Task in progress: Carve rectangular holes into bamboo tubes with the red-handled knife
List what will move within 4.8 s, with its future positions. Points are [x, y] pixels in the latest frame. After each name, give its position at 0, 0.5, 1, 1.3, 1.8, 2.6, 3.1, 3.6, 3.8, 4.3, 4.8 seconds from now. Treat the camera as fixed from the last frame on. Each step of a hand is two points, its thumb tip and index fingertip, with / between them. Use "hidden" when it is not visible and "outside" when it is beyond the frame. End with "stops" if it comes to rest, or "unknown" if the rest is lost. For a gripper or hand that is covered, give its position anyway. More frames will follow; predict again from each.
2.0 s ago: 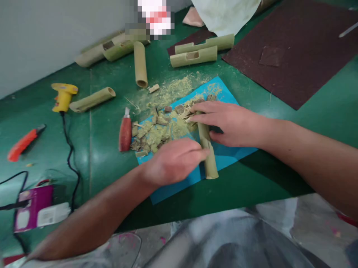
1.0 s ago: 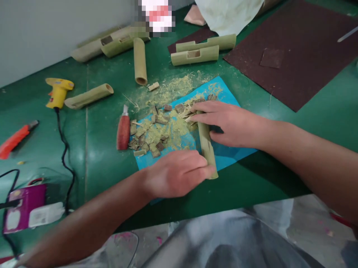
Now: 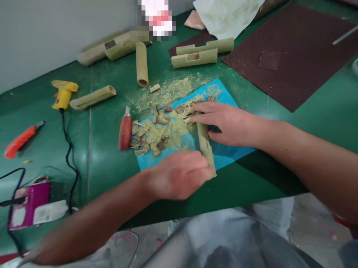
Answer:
short green bamboo tube: [205, 146] [206, 144] [206, 144] [207, 146] [207, 146] [207, 146] [205, 146] [207, 145] [208, 143] [205, 142] [177, 137]
left hand: [205, 170]/[209, 172] [205, 163]/[208, 163] [204, 160]/[207, 161] [202, 163]/[208, 163] [202, 163]/[209, 165] [204, 163]/[209, 163] [202, 161]/[208, 161] [198, 152]/[203, 149] [204, 155]/[206, 151] [198, 159]/[204, 159] [157, 143]/[163, 142]
right hand: [209, 129]/[189, 130] [209, 129]/[189, 130] [209, 129]/[189, 129] [210, 129]/[195, 131] [211, 129]/[197, 132] [212, 130]/[197, 130] [212, 130]/[197, 131] [209, 135]/[195, 132] [212, 132]/[198, 131] [208, 130]/[193, 126] [183, 120]/[166, 122]

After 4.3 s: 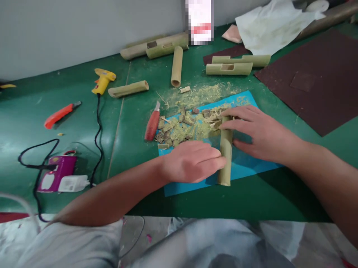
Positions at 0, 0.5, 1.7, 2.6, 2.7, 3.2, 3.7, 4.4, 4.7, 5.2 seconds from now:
short green bamboo tube: [226, 149] [201, 140] [204, 146] stops
left hand: [222, 164]/[225, 165] [188, 142]/[193, 142] [196, 154]/[201, 154] [194, 174]/[200, 178] [194, 171]/[200, 172] [195, 170]/[200, 172] [195, 174]/[201, 177] [200, 174]/[197, 179] [200, 175]/[197, 181] [198, 172]/[195, 179]
right hand: [231, 138]/[218, 132] [210, 125]/[194, 123] [207, 176]/[191, 129] [206, 176]/[187, 131] [207, 175]/[185, 132] [207, 176]/[185, 135] [209, 175]/[189, 139] [206, 173]/[185, 150] [204, 173]/[186, 151] [204, 173]/[189, 150]

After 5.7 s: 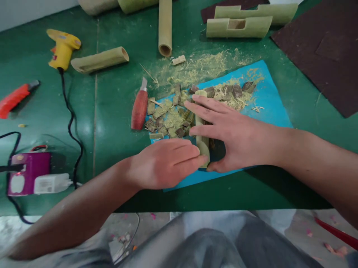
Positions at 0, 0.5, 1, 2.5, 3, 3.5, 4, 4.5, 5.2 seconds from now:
left hand: [201, 161]/[205, 161] [197, 165]/[204, 167] [196, 163]/[203, 164] [201, 167]/[204, 167] [205, 166]/[200, 168] [199, 159]/[204, 163] [205, 164]/[199, 165] [204, 165]/[201, 168] [198, 158]/[204, 154]

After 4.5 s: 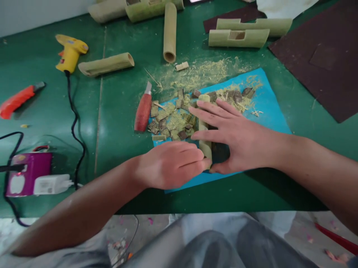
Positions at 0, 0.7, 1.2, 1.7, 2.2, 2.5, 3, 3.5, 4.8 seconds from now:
left hand: [205, 166]/[202, 169] [200, 159]/[205, 156] [202, 157]/[207, 155] [202, 157]/[204, 153] [199, 155]/[204, 152] [198, 154]/[204, 151] [200, 151]/[205, 150] [200, 149]/[203, 149] [199, 155]/[201, 155]
right hand: [209, 166]/[190, 141] [210, 167]/[193, 140] [210, 167]/[190, 126] [210, 166]/[197, 129] [210, 166]/[193, 132] [210, 166]/[196, 133] [209, 165]/[197, 139] [209, 165]/[197, 141] [209, 164]/[194, 136]

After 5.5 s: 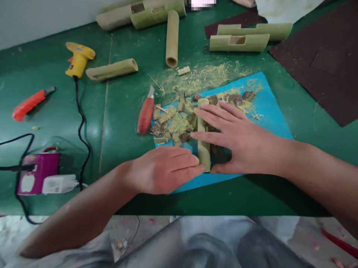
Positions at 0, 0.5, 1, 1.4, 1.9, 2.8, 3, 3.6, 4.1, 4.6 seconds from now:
left hand: [197, 171]/[203, 174] [199, 173]/[198, 176] [201, 174]/[196, 178] [202, 174]/[195, 178] [198, 174]/[196, 177] [198, 172]/[199, 175] [200, 173]/[195, 177] [198, 172]/[198, 175] [190, 159]/[198, 165] [183, 150]/[192, 155]
right hand: [209, 168]/[191, 136] [207, 167]/[189, 139] [208, 168]/[189, 139] [207, 167]/[189, 139] [209, 167]/[191, 140] [209, 168]/[193, 140] [208, 168]/[193, 140] [208, 167]/[192, 139] [210, 144]/[191, 143] [197, 145]/[195, 147]

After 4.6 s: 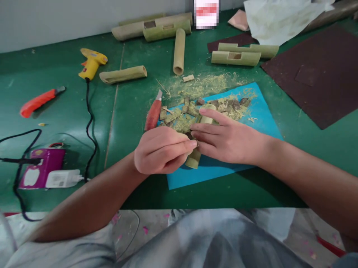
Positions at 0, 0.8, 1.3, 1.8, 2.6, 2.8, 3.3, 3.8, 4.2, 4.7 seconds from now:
short green bamboo tube: [200, 137] [212, 127] [209, 123] [209, 122] [207, 124] [208, 124] [207, 124] [208, 124] [207, 127] [208, 130]
left hand: [188, 145]/[196, 149] [195, 124]/[198, 124] [196, 121]/[197, 119] [196, 123]/[202, 119] [198, 124]/[202, 122] [197, 124]/[201, 123] [197, 123]/[202, 123] [195, 126]/[200, 126] [192, 121]/[197, 120] [191, 126]/[193, 126]
right hand: [200, 142]/[196, 146] [222, 133]/[222, 135] [217, 129]/[217, 129] [216, 127]/[215, 130] [213, 129]/[211, 131] [212, 129]/[212, 131] [213, 129]/[211, 132] [212, 129]/[212, 128] [212, 130]/[212, 131] [211, 134]/[211, 135]

